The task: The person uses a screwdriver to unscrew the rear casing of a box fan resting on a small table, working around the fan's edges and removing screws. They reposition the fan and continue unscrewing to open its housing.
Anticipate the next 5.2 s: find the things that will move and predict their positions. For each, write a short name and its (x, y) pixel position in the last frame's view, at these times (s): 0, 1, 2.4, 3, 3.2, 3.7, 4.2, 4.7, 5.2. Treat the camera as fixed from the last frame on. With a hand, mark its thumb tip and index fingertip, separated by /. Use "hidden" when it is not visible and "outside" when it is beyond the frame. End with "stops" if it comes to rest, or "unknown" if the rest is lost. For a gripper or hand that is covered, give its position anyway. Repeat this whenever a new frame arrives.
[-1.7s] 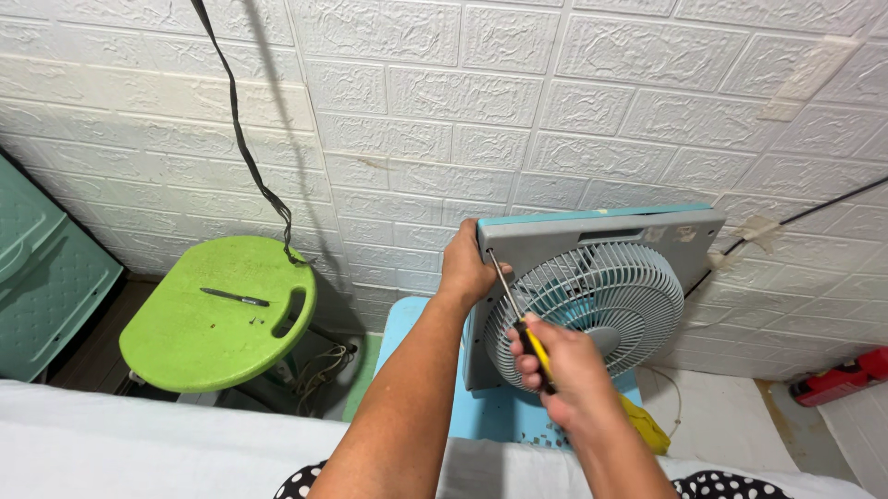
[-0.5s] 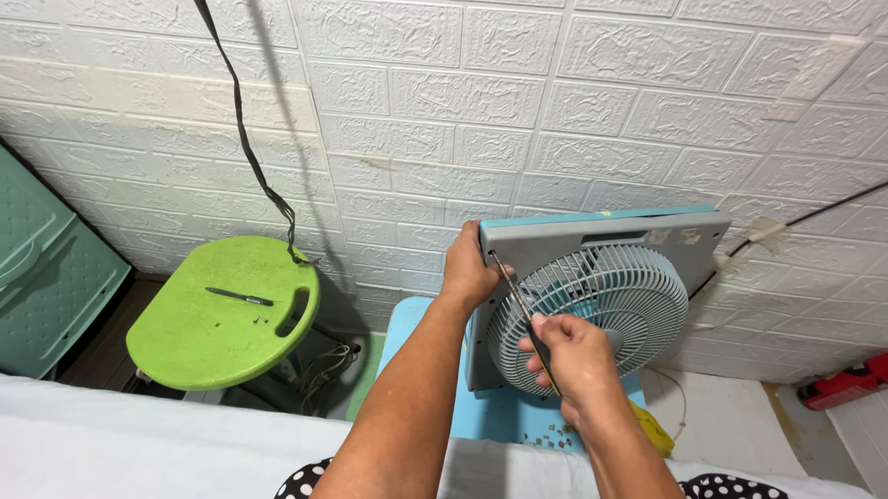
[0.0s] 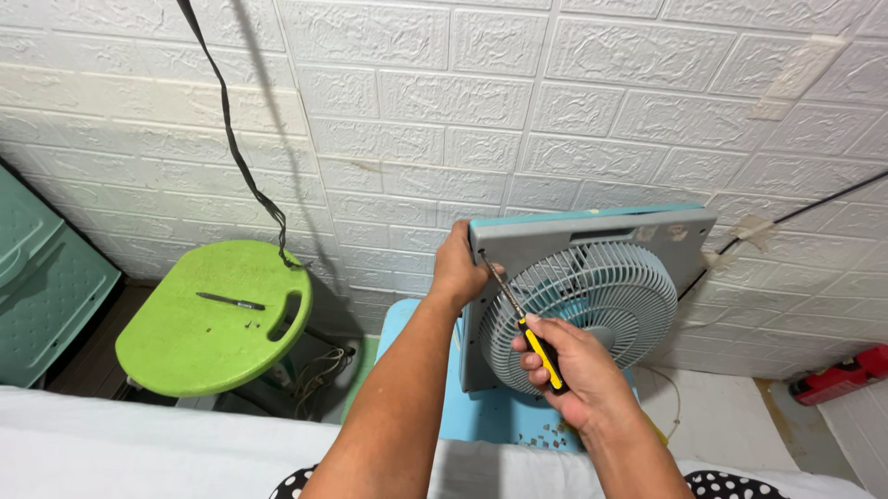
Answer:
yellow and black screwdriver: (524, 326) (516, 309) (525, 310) (532, 309) (517, 319) (531, 314) (529, 317) (532, 316) (526, 312)
right hand: (534, 318)/(531, 328) (509, 326)/(518, 307) (530, 306)/(527, 319) (533, 319)/(546, 314) (526, 317)/(510, 338) (527, 325)/(548, 325) (521, 330)/(534, 324) (527, 326)/(533, 328) (524, 317)/(527, 325)

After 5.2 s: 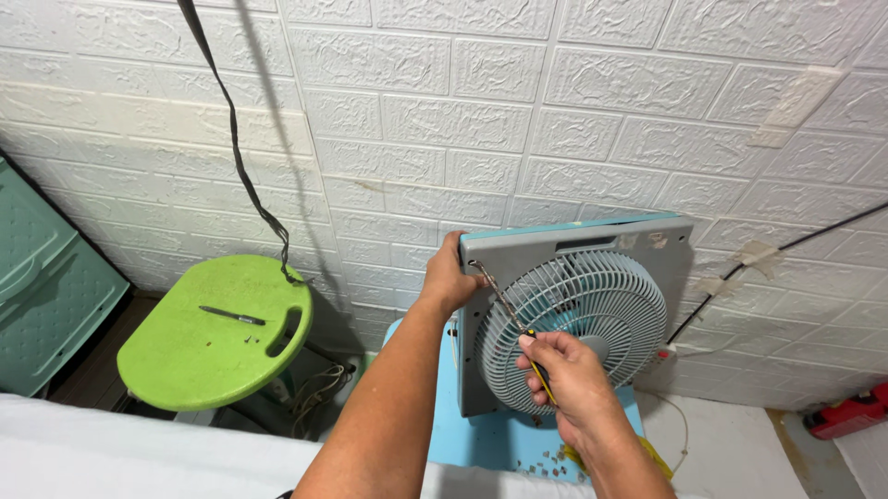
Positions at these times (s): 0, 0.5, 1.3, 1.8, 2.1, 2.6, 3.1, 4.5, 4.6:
yellow and black screwdriver: (526, 334) (514, 322) (534, 338) (527, 342) (537, 349) (538, 362) (538, 362) (557, 335) (557, 335)
small metal screw: hidden (471, 255) (468, 253) (476, 246) (483, 243) stops
left hand: (489, 283)/(466, 237) (482, 277)/(466, 236) (482, 262)/(459, 214) (490, 255)/(470, 207) (496, 253)/(476, 207) (504, 253)/(483, 212) (504, 251)/(478, 232) (498, 251)/(483, 249) (498, 249)/(484, 247)
right hand: (524, 339)/(527, 347) (519, 327)/(516, 333) (544, 344)/(539, 352) (538, 345)/(533, 354) (546, 351)/(535, 367) (551, 363)/(539, 372) (550, 362)/(538, 371) (567, 339)/(561, 347) (568, 338)/(562, 348)

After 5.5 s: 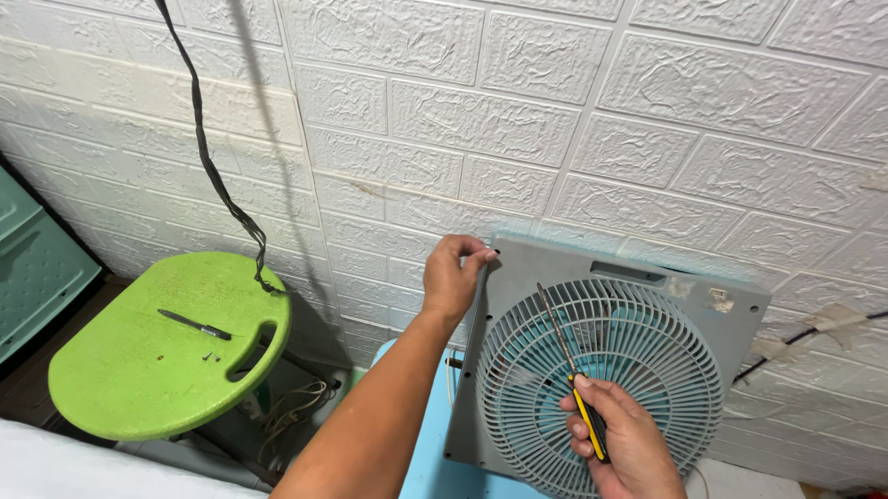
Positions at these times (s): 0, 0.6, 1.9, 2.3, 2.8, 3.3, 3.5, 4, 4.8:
yellow and black screwdriver: (574, 376) (562, 376) (540, 379) (528, 344) (525, 321) (527, 306) (529, 306) (526, 294) (524, 299)
small metal screw: (490, 249) (497, 281) (501, 283) (508, 262) (508, 260) hidden hidden hidden hidden
left hand: (490, 253)/(480, 253) (489, 276)/(496, 279) (496, 277)/(488, 272) (504, 267)/(492, 262) (504, 263)/(489, 258) (508, 265)/(501, 254) (510, 265)/(503, 253) (513, 265)/(506, 253) (500, 248)/(518, 243)
right hand: (582, 381)/(578, 388) (561, 393)/(564, 386) (531, 403)/(542, 368) (515, 369)/(526, 337) (522, 340)/(530, 310) (523, 316)/(530, 297) (520, 319)/(529, 295) (526, 308)/(528, 285) (528, 332)/(544, 315)

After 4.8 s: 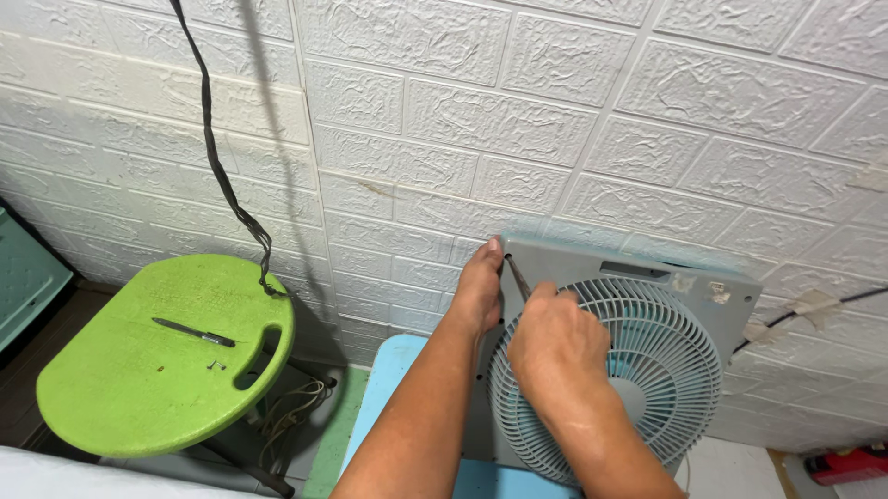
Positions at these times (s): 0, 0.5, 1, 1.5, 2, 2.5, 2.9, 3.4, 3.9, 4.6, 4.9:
gray and blue box fan: (608, 371) (618, 392) (626, 401) (623, 379) (641, 378) (645, 386) stops
yellow and black screwdriver: (527, 292) (536, 355) (535, 371) (529, 359) (517, 357) (524, 367) (514, 361) (504, 359) (510, 363) stops
left hand: (495, 242)/(511, 236) (497, 253)/(511, 254) (520, 259)/(503, 249) (509, 249)/(498, 235) (504, 247)/(506, 239) (510, 250)/(509, 238) (512, 250)/(513, 236) (510, 249)/(509, 235) (508, 251)/(506, 240) (512, 252)/(511, 239) (515, 252)/(514, 238)
right hand: (533, 325)/(547, 308) (545, 352)/(537, 363) (529, 384)/(543, 382) (523, 368)/(533, 370) (513, 362)/(518, 384) (509, 374)/(532, 383) (530, 357)/(501, 368) (505, 356)/(500, 376) (520, 344)/(510, 375) (533, 353)/(505, 364) (515, 363)/(511, 381)

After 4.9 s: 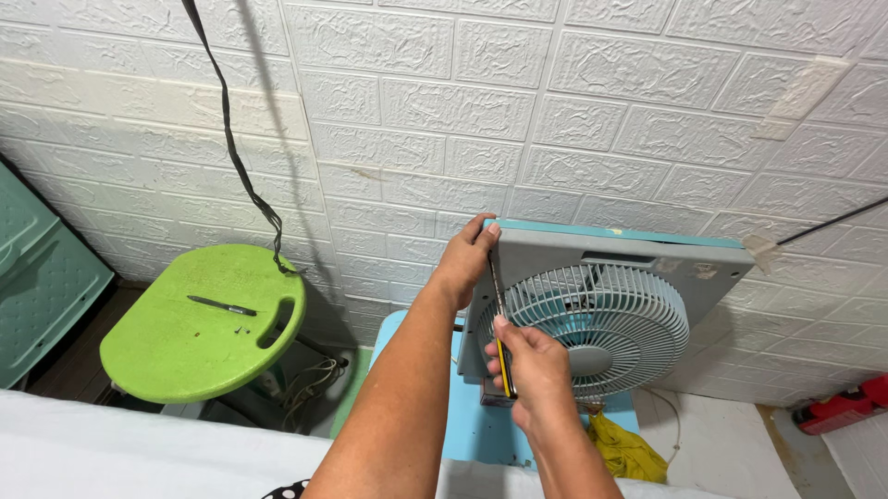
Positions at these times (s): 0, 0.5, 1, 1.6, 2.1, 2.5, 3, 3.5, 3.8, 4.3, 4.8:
right hand: (500, 323)/(498, 340) (511, 313)/(487, 325) (504, 323)/(487, 338) (499, 333)/(498, 348) (516, 315)/(491, 323) (494, 320)/(491, 340) (513, 314)/(487, 328) (492, 317)/(478, 345) (511, 307)/(489, 321) (494, 328)/(497, 349) (518, 311)/(487, 321)

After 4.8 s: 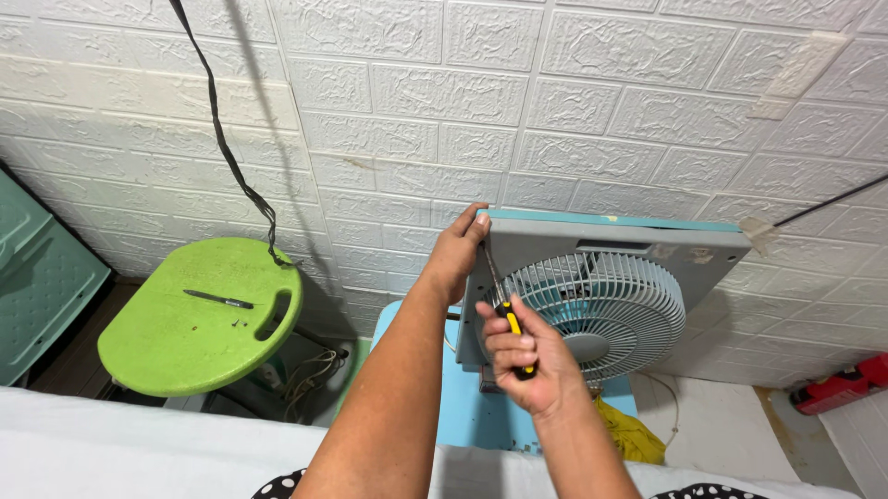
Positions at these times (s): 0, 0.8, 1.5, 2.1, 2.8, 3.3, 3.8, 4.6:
right hand: (516, 299)/(484, 309) (515, 301)/(487, 315) (516, 300)/(495, 316) (492, 311)/(500, 329) (498, 312)/(501, 329) (493, 303)/(480, 332) (506, 299)/(480, 316) (500, 301)/(473, 314)

